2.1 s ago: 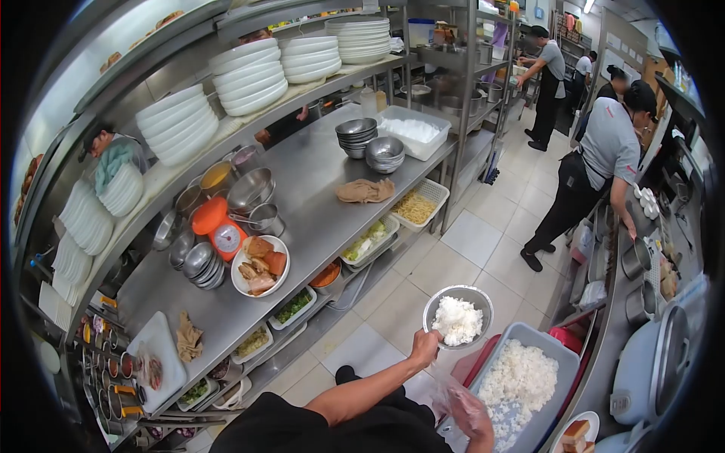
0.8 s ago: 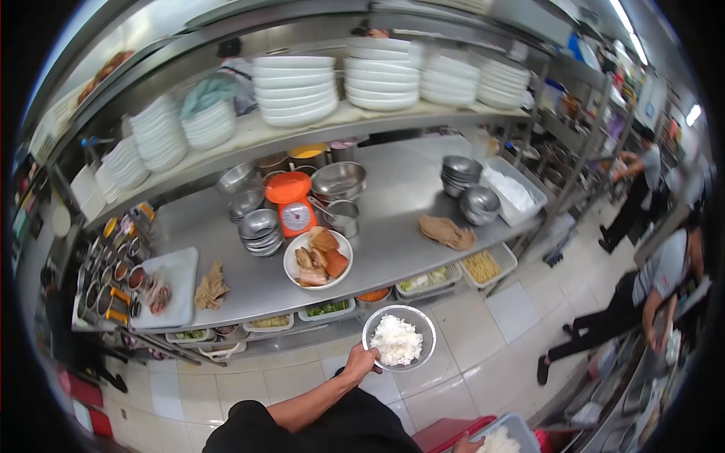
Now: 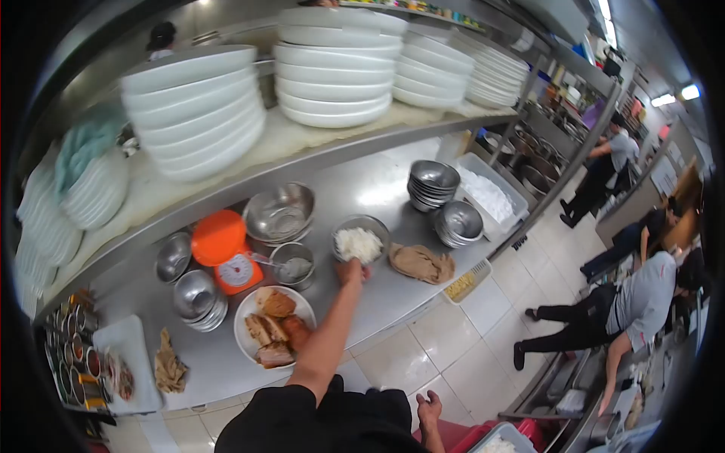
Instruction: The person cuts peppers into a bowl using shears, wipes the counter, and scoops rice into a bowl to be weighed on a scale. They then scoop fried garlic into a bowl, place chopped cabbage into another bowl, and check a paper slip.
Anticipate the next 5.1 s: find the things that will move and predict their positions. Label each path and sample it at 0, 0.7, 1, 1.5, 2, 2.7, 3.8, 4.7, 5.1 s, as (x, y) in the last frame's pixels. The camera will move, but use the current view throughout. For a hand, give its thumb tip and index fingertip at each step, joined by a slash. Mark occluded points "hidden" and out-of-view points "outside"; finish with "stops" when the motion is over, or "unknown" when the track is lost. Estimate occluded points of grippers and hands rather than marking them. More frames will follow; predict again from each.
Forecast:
steel bowl of rice: (360, 241) (347, 170) stops
small steel bowl (fried garlic): (460, 221) (456, 221) (451, 231) (216, 366) (220, 363) stops
plastic tub of fried garlic: hidden hidden hidden hidden hidden hidden (237, 438) outside (201, 447)
round orange lid: hidden hidden hidden hidden hidden hidden outside outside (196, 447)
left hand: (356, 256)/(357, 252) (379, 315)/(385, 313) (340, 430)/(332, 428) (242, 427)/(247, 429) (195, 392)/(201, 394) outside (213, 421)/(242, 423) outside outside
right hand: (416, 392)/(428, 388) (458, 237)/(462, 232) (437, 246)/(447, 247) (226, 390)/(225, 387) (221, 396)/(220, 388) (210, 369)/(208, 370) outside/(269, 451) (230, 358)/(210, 335) (224, 353)/(217, 329)

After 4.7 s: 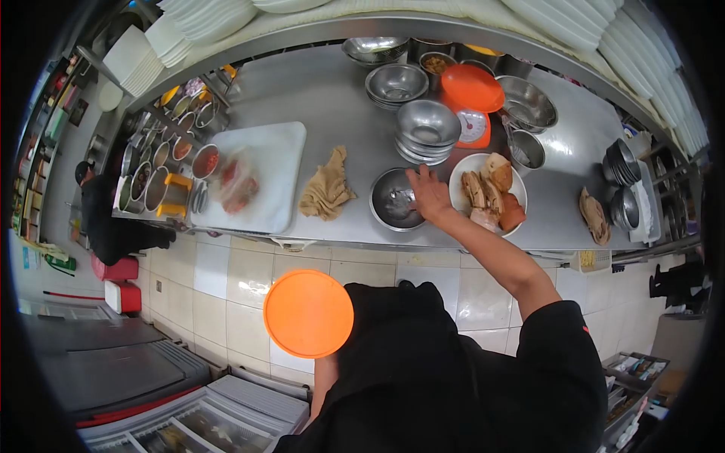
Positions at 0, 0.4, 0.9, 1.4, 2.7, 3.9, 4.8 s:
small steel bowl (fried garlic): (398, 199) (402, 197) (379, 195) stops
plastic tub of fried garlic: (309, 315) (304, 290) (297, 268) (299, 234) (304, 258) (328, 243) (308, 249)
round orange lid: (309, 313) (306, 289) (302, 268) (340, 230) (321, 187) (324, 179) (324, 179)
left hand: (297, 337)/(323, 312) (283, 324)/(310, 303) (268, 278)/(296, 258) (274, 236)/(306, 215) (266, 252)/(290, 238) (290, 233)/(319, 225) (288, 240)/(310, 230)
right hand: (413, 202)/(410, 170) (409, 196)/(419, 168) (427, 188)/(428, 188) (326, 230)/(368, 180) (300, 203)/(293, 162) (309, 224)/(305, 212) (410, 194)/(417, 192)

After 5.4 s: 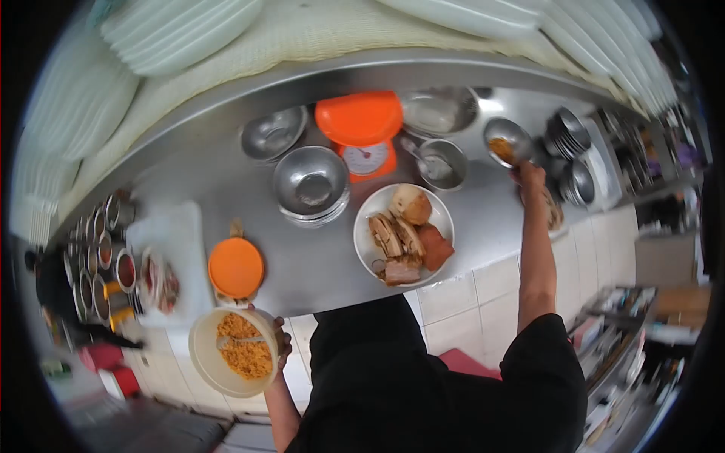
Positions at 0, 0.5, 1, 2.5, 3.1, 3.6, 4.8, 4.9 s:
small steel bowl (fried garlic): (506, 143) (466, 89) stops
plastic tub of fried garlic: (234, 350) (248, 353) (255, 361) (288, 318) hidden hidden hidden hidden
round orange lid: (236, 267) (236, 267) (208, 260) (299, 315) hidden hidden hidden hidden
steel bowl (chopped cabbage): (310, 180) (310, 180) (310, 180) (310, 180) (310, 180) (293, 168) (285, 334) (286, 330)
left hand: (243, 330)/(252, 305) (243, 350)/(259, 326) (233, 380)/(241, 357) (246, 326)/(246, 323) (248, 319)/(247, 317) (244, 286)/(249, 281) (270, 347)/(269, 347) (272, 343)/(271, 343)
right hand: (519, 161)/(514, 164) (317, 200)/(319, 162) (225, 285)/(192, 241) (302, 316)/(302, 311) (266, 286)/(269, 283) (270, 221)/(263, 201) (295, 284)/(297, 272) (300, 263)/(301, 252)

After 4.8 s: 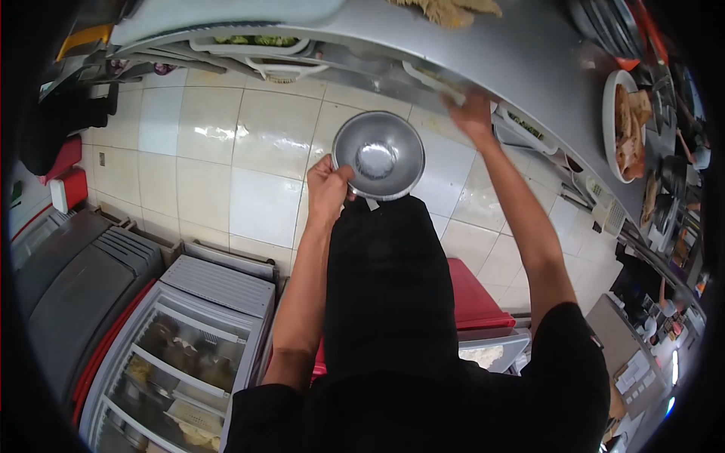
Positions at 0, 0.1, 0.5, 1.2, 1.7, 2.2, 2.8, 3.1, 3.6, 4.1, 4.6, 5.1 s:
steel bowl (chopped cabbage): (378, 155) (381, 149) (404, 127) (406, 121) (418, 124) (438, 151) (460, 156) (472, 161) (528, 209) (641, 246) (657, 211) (661, 190)
handful of chopped cabbage: hidden hidden hidden hidden hidden (441, 149) (465, 153) (479, 159) (538, 210) (646, 257) (659, 217) (663, 192)
left hand: (352, 167)/(351, 167) (357, 161)/(356, 161) (384, 136)/(381, 137) (388, 129)/(384, 131) (399, 131)/(396, 129) (418, 152)/(421, 148) (441, 152)/(444, 150) (455, 158)/(458, 156) (511, 207)/(519, 198) (667, 242)/(661, 237) unknown
right hand: (439, 91)/(448, 77) (434, 70)/(442, 59) (430, 48)/(439, 37) (455, 58)/(463, 48) (447, 64)/(457, 54) (469, 146)/(470, 133) (516, 110)/(519, 108) (509, 138)/(510, 131) (555, 230)/(558, 222) (656, 261)/(652, 256) (673, 240)/(668, 237) (676, 219)/(672, 213)

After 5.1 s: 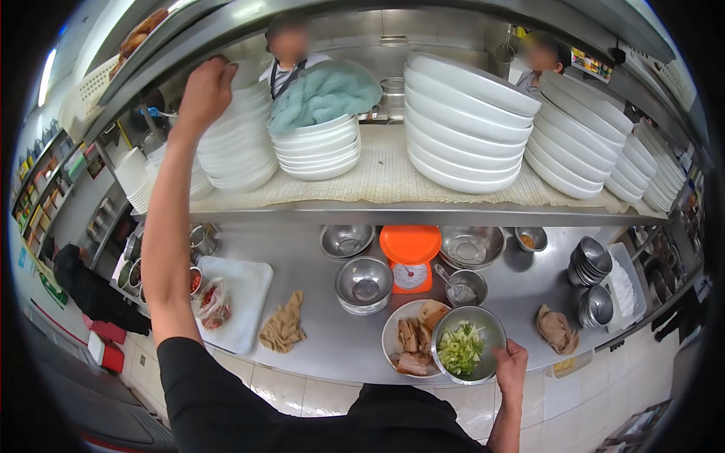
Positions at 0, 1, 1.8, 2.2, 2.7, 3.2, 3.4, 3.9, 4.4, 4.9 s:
small steel bowl (fried garlic): (530, 238) (530, 238) (541, 252) (546, 260) (551, 248) (554, 238) stops
steel bowl (chopped cabbage): (469, 344) (517, 295) (510, 269) (524, 260) (543, 248) (563, 233) stops
small white plate: (232, 77) (519, 324) (512, 280) (526, 271) (545, 257) (564, 241) stops
white paper slip: hidden (683, 149) (683, 149) (683, 149) (683, 149) (683, 149) (683, 149) (683, 149) (684, 152) (650, 133)
handful of chopped cabbage: (461, 348) (516, 298) (511, 269) (525, 260) (545, 248) (565, 234) stops
left hand: (234, 64)/(228, 67) (521, 333)/(517, 330) (529, 288)/(528, 286) (526, 264)/(521, 264) (635, 212)/(629, 237) (696, 236)/(682, 263) unknown
right hand: (497, 346)/(493, 347) (548, 293)/(547, 296) (526, 252)/(529, 244) (544, 267)/(547, 257) (547, 318)/(553, 302) (544, 318)/(550, 302) (544, 329)/(545, 311) (546, 333)/(545, 322) (553, 335)/(553, 323) (552, 335)/(553, 323)

